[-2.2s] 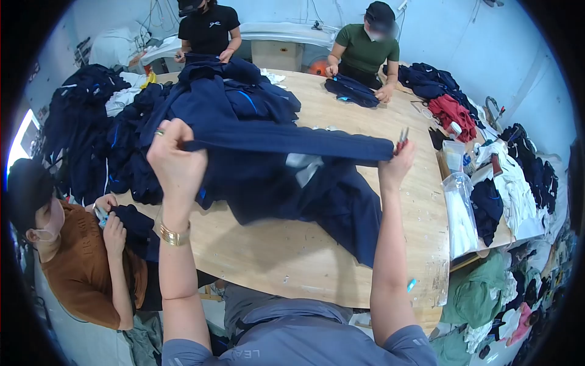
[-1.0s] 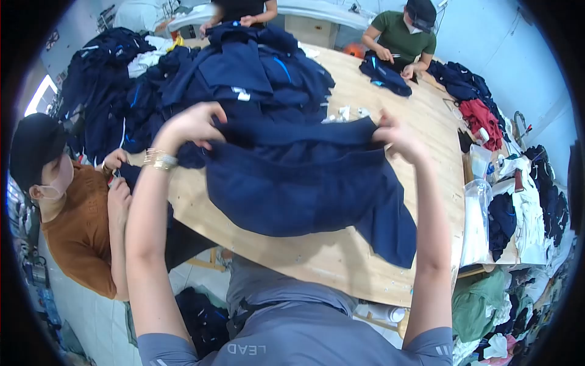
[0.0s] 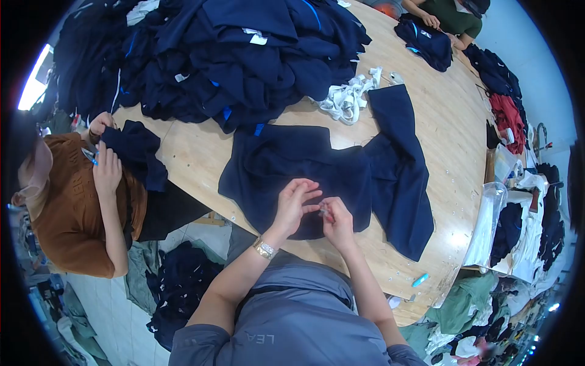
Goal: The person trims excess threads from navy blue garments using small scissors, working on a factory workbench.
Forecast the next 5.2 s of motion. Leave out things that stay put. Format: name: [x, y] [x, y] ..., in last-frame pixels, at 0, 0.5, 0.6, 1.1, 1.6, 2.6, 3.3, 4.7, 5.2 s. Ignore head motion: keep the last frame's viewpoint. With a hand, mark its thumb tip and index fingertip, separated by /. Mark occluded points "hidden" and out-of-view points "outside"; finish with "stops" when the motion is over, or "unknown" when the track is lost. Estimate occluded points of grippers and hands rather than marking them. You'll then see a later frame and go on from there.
navy shorts with blue stripes: [294, 177] [294, 177] [294, 177] [294, 177] [294, 177] [294, 182] [295, 184] [320, 184] [320, 184]
small red thread scissors: [324, 211] [333, 178] [337, 197] [334, 201] [392, 203] [321, 182] [336, 197] [441, 170] [387, 224]
left hand: [306, 183]/[312, 182] [306, 174]/[321, 193] [312, 179]/[317, 194] [304, 197]/[317, 198] [304, 201]/[316, 208] [295, 192]/[291, 182] [291, 190]/[280, 188] [287, 83]/[285, 51] [325, 257]/[341, 225]
right hand: [328, 213]/[325, 206] [343, 184]/[340, 178] [345, 200]/[342, 193] [328, 199]/[334, 197] [372, 194]/[373, 198] [311, 179]/[310, 174] [342, 196]/[338, 190] [424, 165]/[427, 174] [380, 216]/[388, 222]

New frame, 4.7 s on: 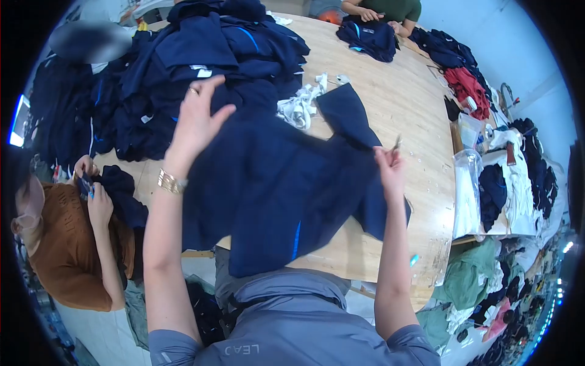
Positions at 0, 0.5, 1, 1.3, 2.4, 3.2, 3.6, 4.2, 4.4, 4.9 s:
navy shorts with blue stripes: [276, 188] [280, 189] [280, 189] [263, 195] [284, 198] [293, 214] [288, 198] [283, 194] [283, 194] [299, 168]
small red thread scissors: [395, 149] [359, 215] [374, 202] [341, 154] [342, 124] [356, 190] [354, 126] [387, 205] [382, 230] [364, 233]
left hand: [229, 105]/[221, 79] [305, 259]/[312, 226] [246, 203]/[241, 193] [196, 207]/[186, 202] [221, 225]/[217, 221] [258, 211]/[252, 198] [222, 185]/[218, 189] [219, 161]/[208, 155] [285, 170]/[256, 146] [285, 101]/[291, 91]
right hand: [377, 150]/[381, 157] [350, 209]/[359, 213] [366, 191]/[368, 197] [331, 160]/[341, 163] [316, 126]/[329, 133] [339, 192]/[349, 202] [328, 129]/[350, 139] [372, 199]/[374, 199] [374, 220]/[374, 225] [362, 225]/[362, 232]

